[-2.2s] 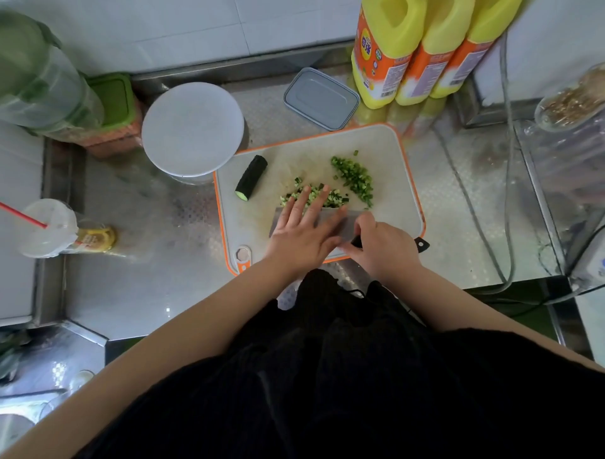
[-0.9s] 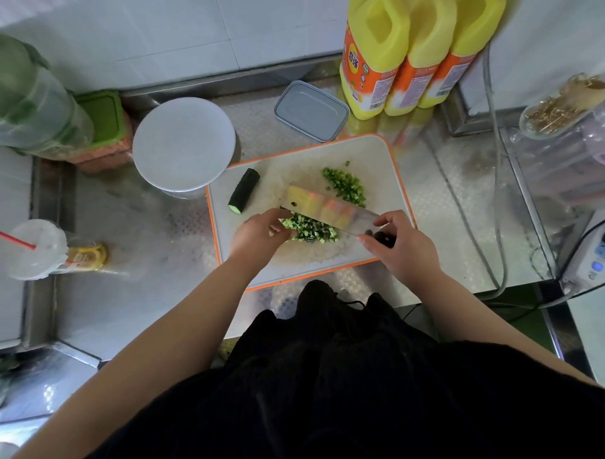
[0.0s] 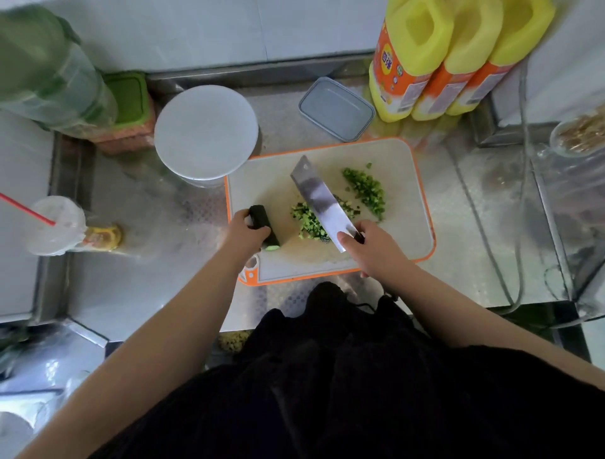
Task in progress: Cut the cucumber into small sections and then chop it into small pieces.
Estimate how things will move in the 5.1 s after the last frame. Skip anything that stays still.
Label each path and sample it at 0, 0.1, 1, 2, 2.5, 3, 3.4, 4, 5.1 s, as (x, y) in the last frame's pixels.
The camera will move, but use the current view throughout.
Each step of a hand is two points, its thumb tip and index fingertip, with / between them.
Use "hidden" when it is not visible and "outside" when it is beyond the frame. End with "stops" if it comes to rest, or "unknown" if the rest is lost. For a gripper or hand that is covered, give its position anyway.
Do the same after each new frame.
steel cleaver with black handle: (326, 205) (306, 210) (286, 229) (276, 226) (280, 233) (292, 226) (290, 230) (280, 231) (270, 238)
dark green cucumber section: (264, 227) (268, 240) (281, 244) (280, 243) (280, 243) (280, 244) (282, 241) (273, 236) (273, 248)
left hand: (266, 230)/(252, 214) (271, 242)/(253, 228) (282, 244)/(276, 248) (282, 242)/(275, 247) (283, 242)/(277, 247) (277, 246)/(262, 242) (301, 257)/(270, 233) (287, 248)/(268, 223) (273, 249)/(280, 252)
right hand: (340, 232)/(348, 233) (324, 235)/(333, 241) (311, 251)/(322, 263) (307, 251)/(308, 257) (317, 260)/(315, 260) (320, 250)/(325, 256) (317, 261)/(322, 265) (308, 262)/(310, 262) (297, 264)/(303, 269)

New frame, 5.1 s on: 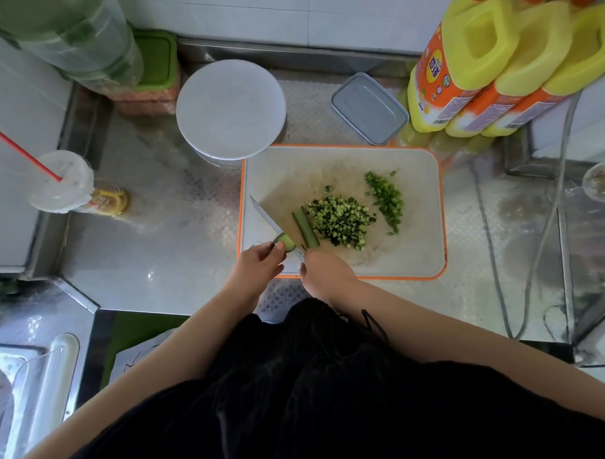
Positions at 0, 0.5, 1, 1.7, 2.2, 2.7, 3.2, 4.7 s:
left hand: (282, 244)/(289, 248) (278, 235)/(287, 247) (282, 241)/(289, 254) (284, 237)/(290, 247) (283, 238)/(288, 255) (280, 241)/(288, 256) (281, 240)/(283, 244) (282, 245)/(254, 222)
right hand: (304, 263)/(309, 268) (308, 259)/(315, 267) (312, 263)/(318, 274) (315, 271)/(315, 266) (312, 268)/(313, 268) (307, 267)/(308, 266) (313, 270)/(314, 266) (289, 253)/(307, 263)

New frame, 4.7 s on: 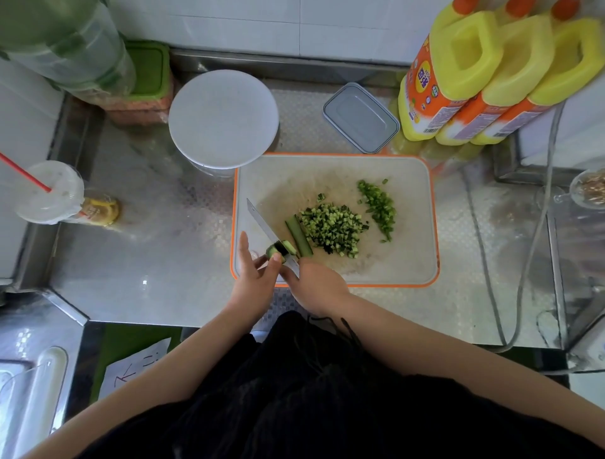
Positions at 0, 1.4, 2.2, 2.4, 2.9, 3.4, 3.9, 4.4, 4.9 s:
thin cucumber slice: (290, 248) (298, 234) stops
left hand: (275, 254)/(246, 231) (276, 250)/(281, 225) (274, 253)/(247, 220) (277, 254)/(258, 240) (276, 250)/(285, 250) stops
right hand: (282, 263)/(300, 272) (303, 239)/(309, 243) (297, 273)/(298, 267) (288, 264)/(300, 264) (300, 267)/(300, 262) (301, 270)/(302, 262) (301, 271)/(304, 265) (295, 269)/(300, 269) (296, 268)/(298, 270)

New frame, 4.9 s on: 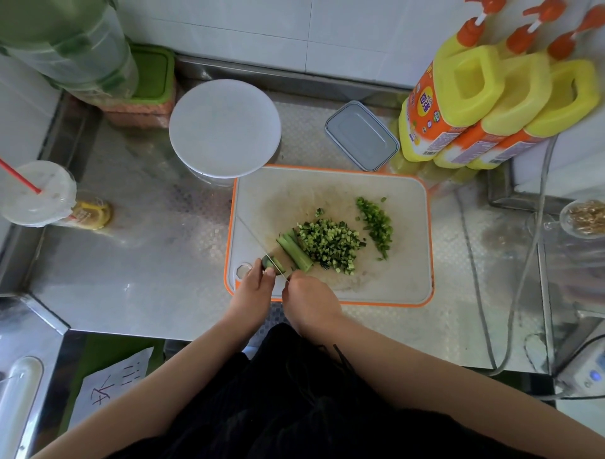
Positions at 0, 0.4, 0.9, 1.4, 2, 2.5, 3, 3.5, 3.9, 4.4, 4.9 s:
thin cucumber slice: hidden hidden hidden (284, 250) (290, 259) (297, 258) stops
left hand: (271, 265)/(278, 263) (269, 268)/(276, 265) (267, 270)/(251, 231) (271, 268)/(266, 236) (272, 266)/(267, 235) (272, 268)/(268, 235) (274, 265)/(274, 261) (269, 265)/(275, 259) (268, 266)/(274, 259) (267, 266)/(278, 263) (270, 268)/(261, 252)
right hand: (293, 283)/(294, 285) (293, 281)/(296, 285) (283, 277)/(294, 281) (282, 258)/(281, 240) (306, 257)/(296, 247) (311, 257)/(322, 258) (291, 285)/(302, 290) (295, 291)/(296, 283) (293, 289)/(296, 289) (284, 284)/(287, 283) (287, 282)/(288, 281)

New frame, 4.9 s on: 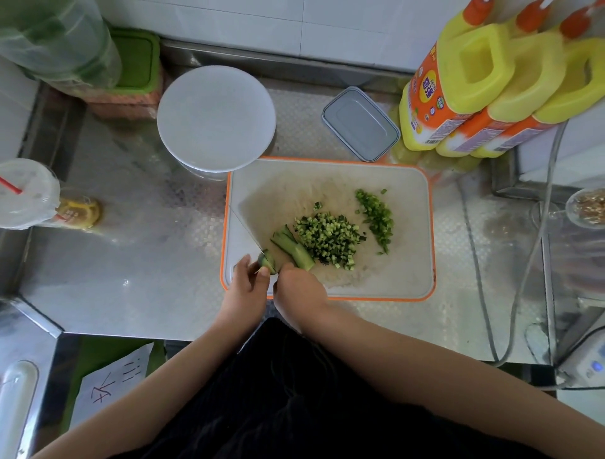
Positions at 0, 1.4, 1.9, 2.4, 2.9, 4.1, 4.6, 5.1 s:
steel cleaver with black handle: (261, 248) (267, 259) (268, 260) (268, 257) (265, 237) (265, 260) (260, 254) (258, 251)
thin cucumber slice: hidden (276, 266) (286, 261) (289, 250) stops
left hand: (267, 266)/(257, 249) (264, 267)/(259, 232) (263, 266)/(259, 233) (267, 267)/(239, 231) (265, 261)/(278, 263) (267, 258)/(267, 264) (267, 260)/(266, 263) (269, 262)/(272, 255)
right hand: (285, 280)/(286, 279) (276, 262)/(283, 265) (297, 255)/(295, 244) (296, 234)/(311, 246) (284, 275)/(295, 285) (301, 288)/(302, 285) (296, 287)/(297, 284) (290, 277)/(292, 281)

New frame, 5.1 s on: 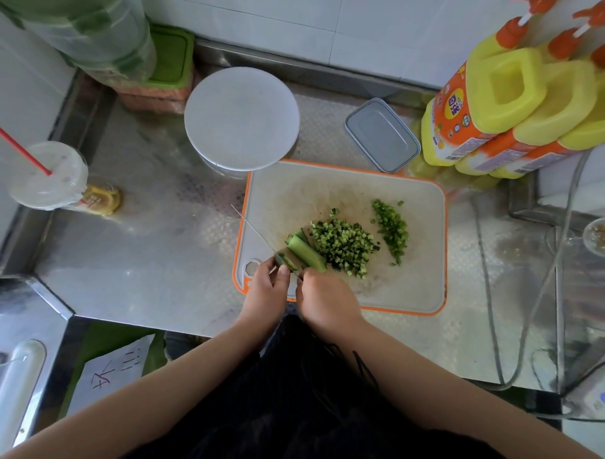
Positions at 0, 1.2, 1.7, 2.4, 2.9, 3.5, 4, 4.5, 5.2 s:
steel cleaver with black handle: (274, 251) (284, 252) (288, 255) (289, 257) (284, 252) (287, 233) (283, 243) (283, 248) (279, 250)
thin cucumber slice: hidden hidden hidden (306, 268) (308, 254) stops
left hand: (283, 263)/(286, 257) (286, 265)/(284, 232) (285, 266)/(283, 235) (289, 268)/(285, 237) (289, 266)/(283, 233) (283, 261)/(285, 253) stops
right hand: (304, 280)/(305, 284) (286, 277)/(296, 239) (300, 268)/(301, 266) (316, 266)/(315, 267) (297, 274)/(320, 279) (306, 269)/(320, 285) (305, 280)/(315, 292) (305, 282)/(312, 292) (298, 278)/(302, 283)

